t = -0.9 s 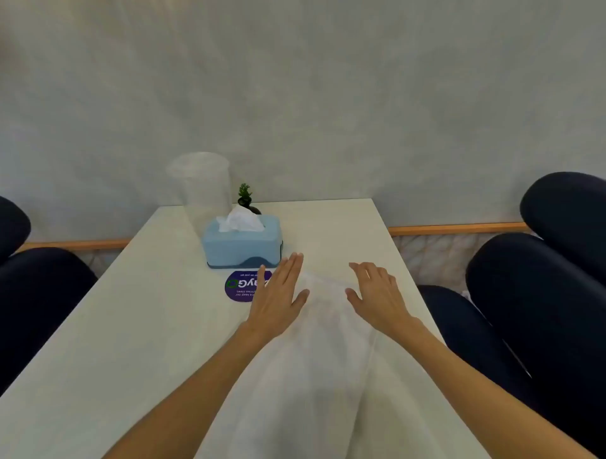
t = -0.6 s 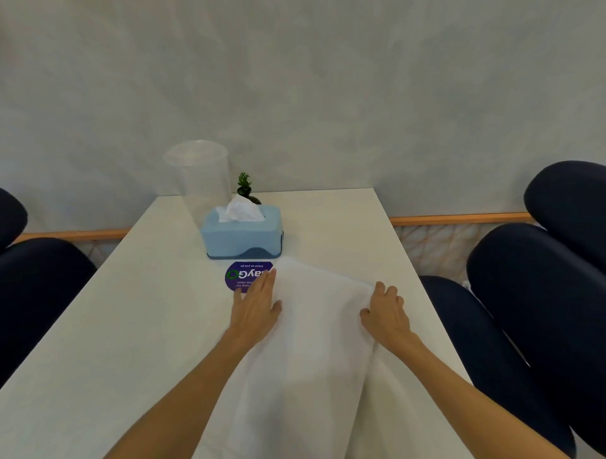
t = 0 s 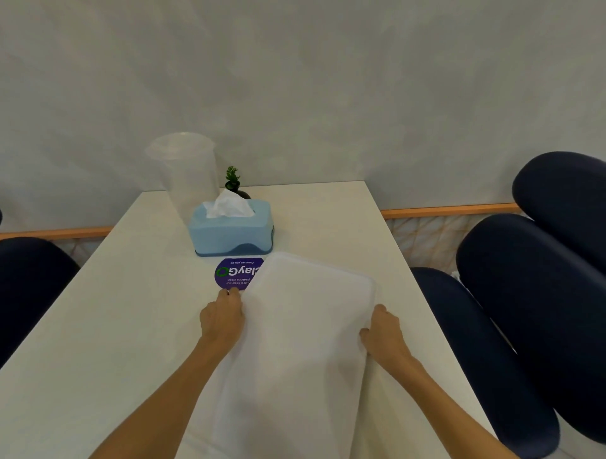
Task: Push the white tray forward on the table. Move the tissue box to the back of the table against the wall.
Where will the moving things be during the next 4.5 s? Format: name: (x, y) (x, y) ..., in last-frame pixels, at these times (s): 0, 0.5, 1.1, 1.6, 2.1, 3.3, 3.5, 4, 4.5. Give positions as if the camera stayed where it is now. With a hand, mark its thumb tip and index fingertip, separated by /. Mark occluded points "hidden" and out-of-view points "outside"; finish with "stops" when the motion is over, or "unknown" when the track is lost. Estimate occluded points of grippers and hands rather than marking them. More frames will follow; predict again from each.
white plastic tray: (297, 360) (340, 346) (350, 343) (350, 345) (360, 332) stops
light blue tissue box: (232, 228) (232, 228) (232, 228) (232, 228) (232, 228) (239, 222) (264, 212) (312, 193) (328, 185)
left hand: (239, 302)/(233, 294) (269, 310)/(266, 315) (282, 313)/(277, 318) (283, 312)/(277, 315) (238, 261)/(232, 261) (206, 213)/(207, 223) (231, 206)/(229, 211) (286, 186)/(286, 191) (307, 175)/(304, 185)
right hand: (369, 326)/(373, 317) (403, 296)/(397, 293) (407, 290)/(404, 288) (405, 294)/(406, 290) (349, 255)/(347, 238) (264, 212)/(271, 214) (290, 207)/(296, 206) (335, 186)/(334, 189) (351, 176)/(352, 181)

